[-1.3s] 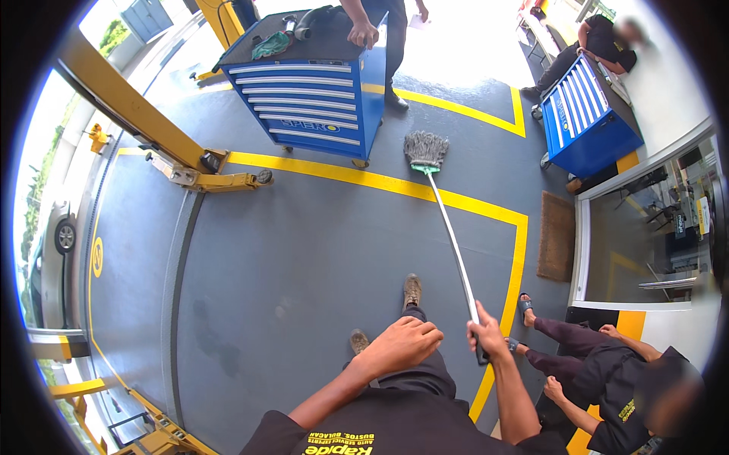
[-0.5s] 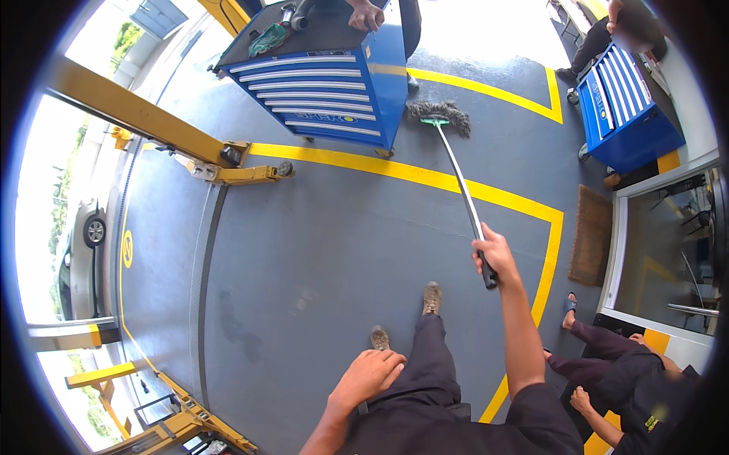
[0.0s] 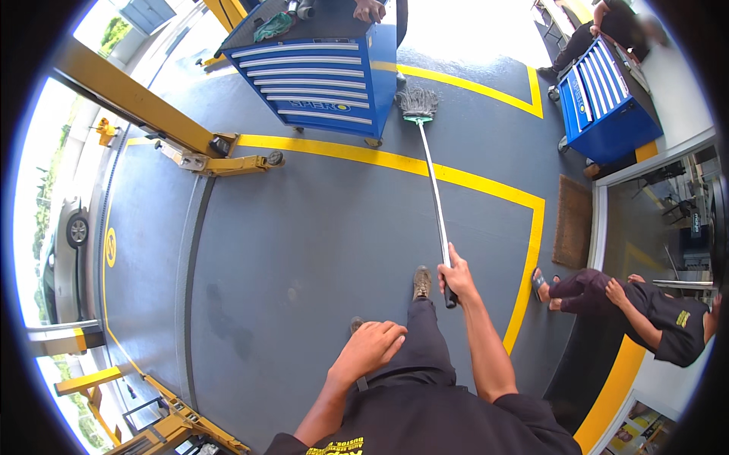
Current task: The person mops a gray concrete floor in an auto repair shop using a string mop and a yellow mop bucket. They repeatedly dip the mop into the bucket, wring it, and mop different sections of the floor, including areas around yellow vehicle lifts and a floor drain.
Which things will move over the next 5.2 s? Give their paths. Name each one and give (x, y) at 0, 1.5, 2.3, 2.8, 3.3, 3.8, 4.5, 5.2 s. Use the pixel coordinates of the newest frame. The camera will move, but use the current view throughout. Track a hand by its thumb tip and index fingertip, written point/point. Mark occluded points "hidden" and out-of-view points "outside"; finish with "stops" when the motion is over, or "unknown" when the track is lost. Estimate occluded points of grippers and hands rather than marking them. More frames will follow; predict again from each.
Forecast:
gray string mop with metal handle: (436, 196) (360, 297) (298, 248) (286, 315) (297, 195) (277, 210) (244, 219) (208, 169)
left hand: (403, 340)/(403, 333) (366, 388)/(365, 380) (308, 296)/(307, 286) (292, 387)/(288, 380) (233, 294)/(238, 283) (238, 285)/(245, 273) (263, 270)/(260, 266) (240, 208)/(237, 206)
right hand: (442, 269)/(452, 245) (344, 430)/(364, 408) (284, 328)/(301, 305) (265, 418)/(283, 407) (280, 268)/(293, 261) (245, 313)/(259, 305) (221, 308)/(236, 297) (167, 237)/(189, 228)

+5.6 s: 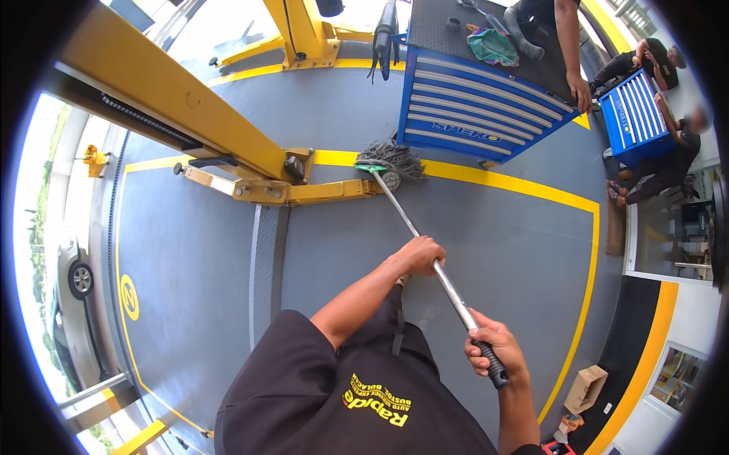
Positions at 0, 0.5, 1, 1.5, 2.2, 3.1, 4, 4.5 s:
gray string mop with metal handle: (409, 223) (340, 237) (318, 141) (321, 107) (287, 189) (284, 167) (282, 121) (286, 114)
left hand: (434, 266)/(436, 264) (368, 282)/(365, 280) (334, 191)/(346, 178) (292, 154)/(293, 128) (296, 270)/(285, 267) (304, 239)/(298, 237) (311, 171)/(305, 168) (324, 151)/(316, 158)
right hand: (474, 331)/(466, 308) (346, 369)/(359, 345) (277, 239)/(301, 229) (295, 155)/(313, 150) (242, 305)/(264, 300) (273, 266)/(295, 247) (287, 185)/(302, 175) (294, 162)/(313, 162)

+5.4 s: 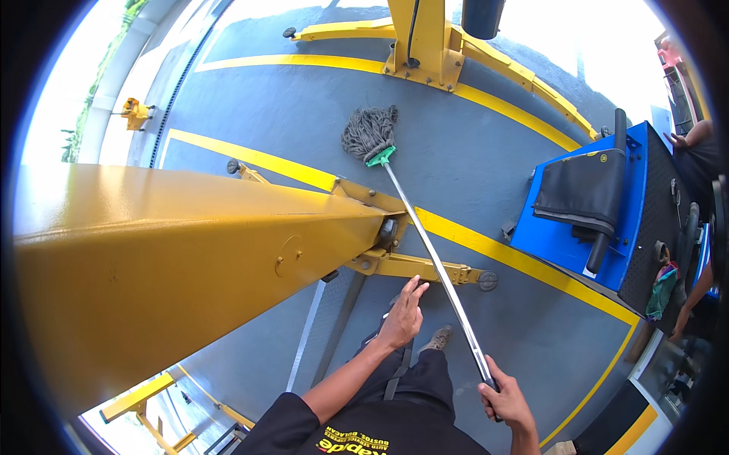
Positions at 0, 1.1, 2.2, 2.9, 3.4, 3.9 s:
gray string mop with metal handle: (431, 250) (472, 269) (571, 412) (520, 440) (566, 449) (565, 419)
left hand: (417, 309)/(424, 283) (476, 291)/(479, 268) (577, 419)/(570, 417) (531, 434)/(531, 432) (557, 447)/(556, 447) (566, 446)/(565, 445)
right hand: (481, 389)/(488, 359) (523, 368)/(512, 346) unknown

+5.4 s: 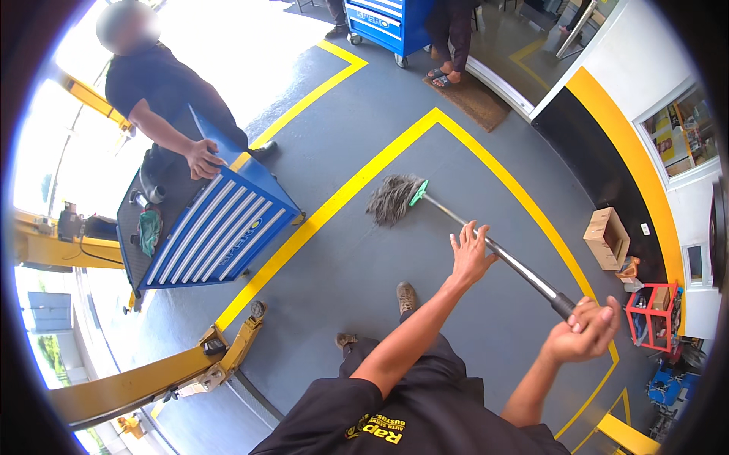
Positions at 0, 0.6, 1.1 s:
gray string mop with metal handle: (465, 224) (435, 160) (339, 235)
left hand: (496, 250)/(488, 231) (366, 278)/(362, 267) (219, 331)/(229, 324)
right hand: (607, 308)/(608, 291) (391, 198)/(398, 202) (262, 327)/(262, 318)

